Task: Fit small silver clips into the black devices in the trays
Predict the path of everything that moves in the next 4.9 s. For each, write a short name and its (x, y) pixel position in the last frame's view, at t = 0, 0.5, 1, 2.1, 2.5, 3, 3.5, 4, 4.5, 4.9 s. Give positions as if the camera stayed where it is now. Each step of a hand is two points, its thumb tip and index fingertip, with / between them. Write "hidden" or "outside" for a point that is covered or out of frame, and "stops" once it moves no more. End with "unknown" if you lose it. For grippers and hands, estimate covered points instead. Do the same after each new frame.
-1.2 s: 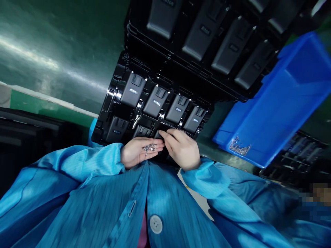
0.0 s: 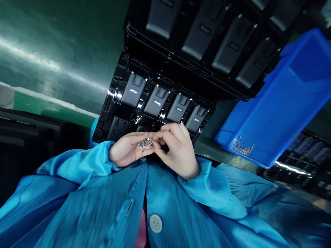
bunch of small silver clips: (145, 143) (144, 144) (129, 144) (132, 145) (132, 147) (133, 147) (131, 149) (128, 148) (128, 148) (126, 144)
left hand: (148, 134)/(159, 135) (146, 135)/(158, 135) (131, 135)/(143, 134) (133, 136)/(143, 135) (135, 138)/(143, 138) (135, 138)/(144, 138) (135, 140)/(142, 141) (132, 137)/(144, 137) (132, 137)/(142, 137) (128, 134)/(137, 134)
right hand: (158, 139)/(155, 142) (158, 139)/(156, 142) (157, 130)/(155, 132) (141, 140)/(139, 140) (142, 142)/(140, 144) (144, 142)/(141, 145) (143, 145)/(140, 148) (140, 123)/(141, 127) (143, 131)/(139, 129) (137, 139)/(133, 137)

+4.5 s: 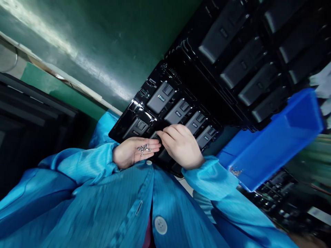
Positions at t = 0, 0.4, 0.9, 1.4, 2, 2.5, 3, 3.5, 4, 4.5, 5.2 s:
bunch of small silver clips: (144, 149) (145, 145) (143, 147) (138, 145) (126, 140) (126, 140) (131, 139) (133, 139) (135, 139) (135, 141) hidden
left hand: (150, 140)/(160, 141) (148, 136)/(160, 138) (147, 136)/(154, 139) (141, 135)/(153, 137) (128, 129)/(140, 129) (127, 128)/(141, 128) (131, 126)/(148, 126) (134, 127)/(150, 127) (137, 128)/(152, 127) (138, 131)/(149, 132) (111, 113)/(105, 125)
right hand: (161, 136)/(156, 133) (160, 143)/(156, 141) (150, 141)/(149, 142) (155, 134)/(152, 137) (151, 124)/(150, 125) (153, 132)/(149, 125) (141, 136)/(138, 136) (140, 137)/(140, 139) (143, 136)/(143, 139) (147, 131)/(145, 133) (139, 115)/(139, 117)

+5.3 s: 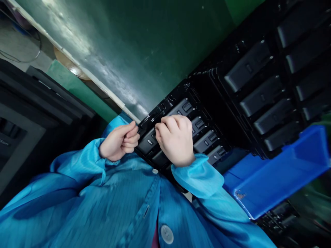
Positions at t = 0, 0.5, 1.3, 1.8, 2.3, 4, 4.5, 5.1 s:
bunch of small silver clips: hidden hidden (200, 157) (315, 204) hidden hidden hidden hidden
black plastic tray of black devices: (178, 139) (178, 139) (178, 139) (178, 139) (178, 139) (186, 147) (175, 144) (169, 157)
left hand: (135, 123)/(127, 137) (146, 133)/(140, 147) (214, 153)/(227, 164) outside (321, 197)/(324, 179) (140, 127)/(131, 129) (140, 123)/(136, 124) (112, 151)/(108, 137)
right hand: (157, 126)/(156, 127) (160, 134)/(155, 130) (257, 199)/(252, 192) (220, 195)/(218, 192) (219, 191)/(216, 187) unknown

